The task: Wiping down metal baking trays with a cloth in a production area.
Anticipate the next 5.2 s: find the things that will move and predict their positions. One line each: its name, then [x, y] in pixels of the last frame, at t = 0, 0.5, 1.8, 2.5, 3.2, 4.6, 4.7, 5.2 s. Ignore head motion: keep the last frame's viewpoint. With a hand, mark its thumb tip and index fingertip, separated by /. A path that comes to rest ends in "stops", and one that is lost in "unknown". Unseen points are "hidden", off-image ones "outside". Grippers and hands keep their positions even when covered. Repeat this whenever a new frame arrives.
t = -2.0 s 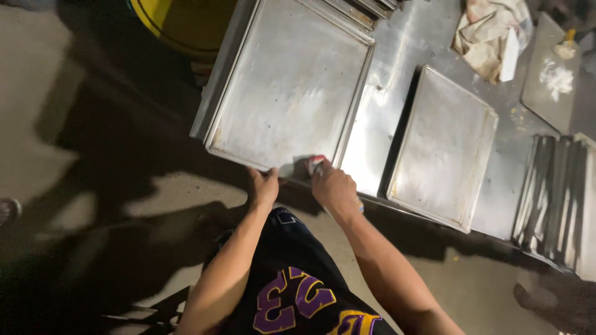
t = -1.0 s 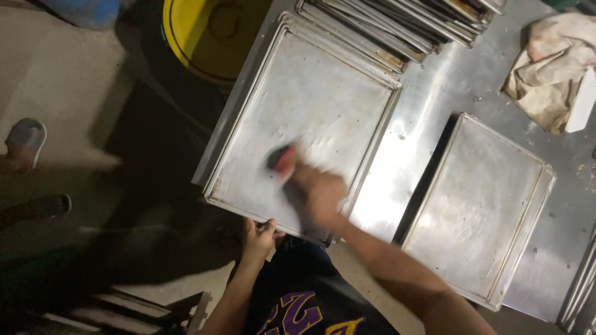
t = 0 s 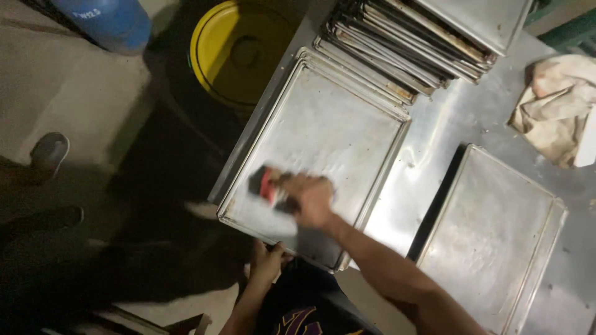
white cloth with red edge: [274, 185] [321, 57] outside [373, 327] [233, 279] [209, 204] [229, 151] [257, 101]
metal baking tray: [317, 160] [315, 164] [309, 163] [306, 196] [278, 200] [276, 208] [277, 208] [260, 202]
left hand: [284, 244]/[269, 227] [281, 249]/[273, 235] [282, 235]/[280, 226] [284, 271]/[309, 253] [199, 253]/[239, 233] [247, 285]/[249, 263] [248, 285]/[250, 266] [207, 253]/[230, 234]
right hand: [295, 205]/[282, 179] [329, 74]/[327, 51] [364, 331]/[374, 320] [392, 330]/[391, 318] [239, 309]/[236, 279] [231, 220]/[209, 205] [245, 168]/[230, 147] [258, 118]/[263, 89]

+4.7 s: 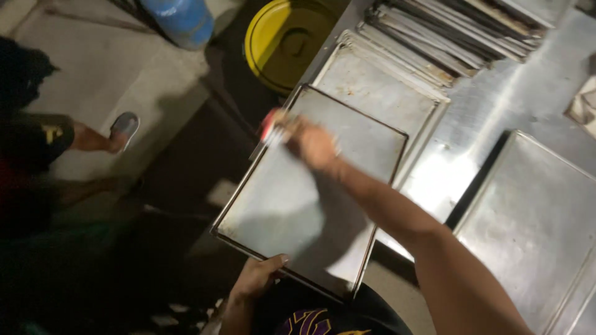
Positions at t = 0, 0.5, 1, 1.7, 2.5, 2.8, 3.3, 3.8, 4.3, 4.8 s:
white cloth with red edge: [277, 128] [307, 85] [267, 241] [372, 104] [370, 329] [343, 331] outside outside outside outside
metal baking tray: [317, 188] [301, 178] [293, 160] [277, 177] [392, 207] [372, 210] [411, 229] [536, 242] [555, 238] [545, 224]
left hand: [283, 257]/[285, 242] [249, 219]/[270, 207] [223, 209]/[257, 222] [221, 221]/[237, 197] [342, 287]/[384, 286] [337, 290]/[369, 283] [343, 249]/[349, 241] [468, 251]/[458, 243] [479, 237]/[466, 211] [483, 236]/[472, 217]
right hand: [290, 146]/[279, 124] [306, 102]/[313, 75] [279, 273]/[273, 236] [375, 117]/[374, 98] [402, 311]/[393, 287] [382, 313]/[355, 305] outside outside outside outside

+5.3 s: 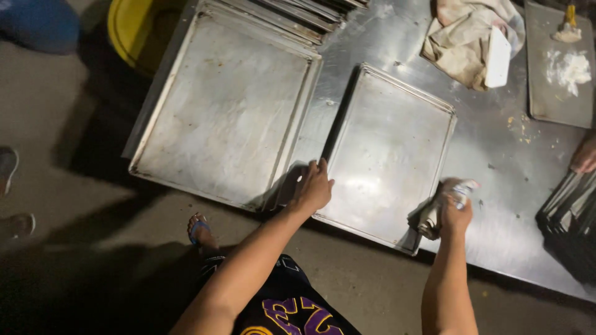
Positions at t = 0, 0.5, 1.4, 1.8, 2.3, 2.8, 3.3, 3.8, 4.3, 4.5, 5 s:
white cloth with red edge: [443, 205] [235, 160] [224, 128] [262, 56] [279, 32] [192, 161] [158, 139] [195, 12] [196, 71] [168, 133] [193, 197]
stained metal baking tray: [226, 110] [226, 110] [227, 116] [226, 120] [227, 117] [237, 115] [246, 119] [237, 127] [251, 115] [245, 110] [240, 114]
left hand: [329, 182]/[319, 161] [196, 198]/[196, 199] [196, 198]/[195, 188] [195, 201]/[200, 194] [199, 200]/[201, 189] [206, 199]/[203, 186] [217, 202]/[223, 200] [201, 200]/[204, 192] [211, 188]/[218, 191] [213, 190]/[219, 187] [205, 197]/[204, 182]
right hand: [447, 195]/[454, 191] [253, 186]/[242, 160] [231, 143]/[224, 123] [264, 71]/[262, 50] [281, 49]/[280, 26] [206, 174]/[192, 156] [173, 151]/[153, 134] [200, 31]/[191, 2] [198, 73]/[197, 63] [172, 138]/[174, 122] [183, 197]/[185, 182]

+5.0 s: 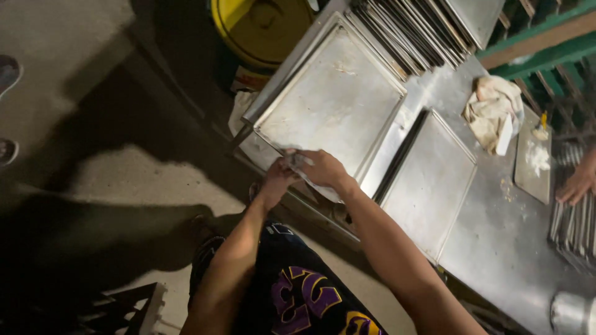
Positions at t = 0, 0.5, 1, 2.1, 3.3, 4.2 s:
white cloth with red edge: [305, 169] [342, 190] [402, 93] [355, 60] [306, 156] [432, 244]
stained metal baking tray: [331, 110] [326, 103] [336, 103] [339, 112] [336, 113] [381, 100]
left hand: [295, 173]/[294, 159] [291, 158]/[282, 152] [297, 164]/[288, 157] [304, 165]/[294, 162] [292, 181]/[293, 171] [334, 173]/[347, 159]
right hand: [301, 166]/[298, 154] [343, 187]/[348, 175] [397, 101]/[402, 95] [361, 75]/[355, 58] [308, 169]/[308, 147] [450, 242]/[455, 236]

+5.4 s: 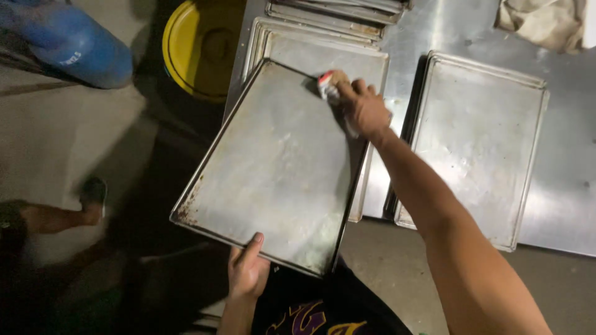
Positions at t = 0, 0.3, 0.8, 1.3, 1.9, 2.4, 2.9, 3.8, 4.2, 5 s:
white cloth with red edge: [334, 88] [312, 108] [245, 135] [261, 86] [392, 237] [399, 301] [469, 327] outside [435, 232] [290, 177]
stained metal baking tray: [275, 167] [281, 167] [306, 172] [295, 174] [288, 135] [414, 176] [449, 190] [446, 130] [475, 141] [475, 141]
metal baking tray: [321, 61] [321, 61] [321, 61] [321, 61] [321, 61] [321, 61] [321, 61] [321, 61] [321, 61] [283, 135]
left hand: [258, 237]/[256, 217] [266, 226]/[262, 212] [281, 235]/[280, 228] [277, 230]/[280, 222] [271, 213]/[262, 229] [352, 270]/[370, 265] [445, 292]/[470, 282] [448, 239]/[468, 209] [340, 222]/[332, 218] [293, 197]/[293, 197]
right hand: [347, 110]/[337, 87] [317, 133]/[318, 106] [263, 154]/[247, 130] [281, 107]/[267, 82] [390, 238]/[407, 222] [456, 314]/[447, 276] [511, 319]/[507, 294] outside/[478, 332] [434, 254]/[449, 216] [291, 191]/[291, 164]

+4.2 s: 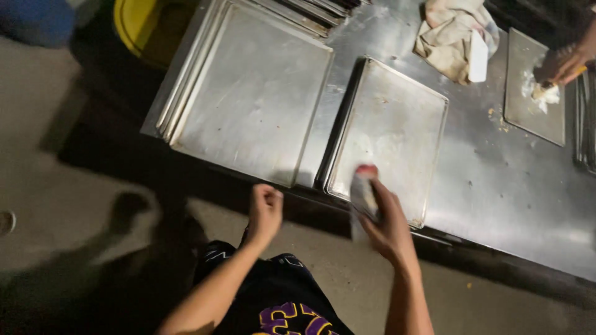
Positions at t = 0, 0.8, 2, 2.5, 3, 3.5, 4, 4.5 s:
white cloth with red edge: [363, 195] [241, 140] [291, 39] [289, 38] [201, 155] [212, 61] outside [204, 92]
metal baking tray: [253, 95] [243, 101] [242, 78] [239, 90] [246, 100] [240, 107] [245, 97] [246, 116]
left hand: [282, 193]/[274, 190] [237, 172]/[236, 173] [233, 177]/[232, 171] [231, 179]/[227, 166] [235, 187]/[233, 180] [233, 186]/[235, 184] [231, 183]/[225, 178] [238, 191]/[230, 189]
right hand: [361, 214]/[375, 182] [239, 154]/[244, 126] [296, 50]/[296, 25] [293, 52]/[295, 30] [208, 165]/[204, 137] [220, 76]/[218, 53] [238, 10]/outside [206, 100]/[208, 89]

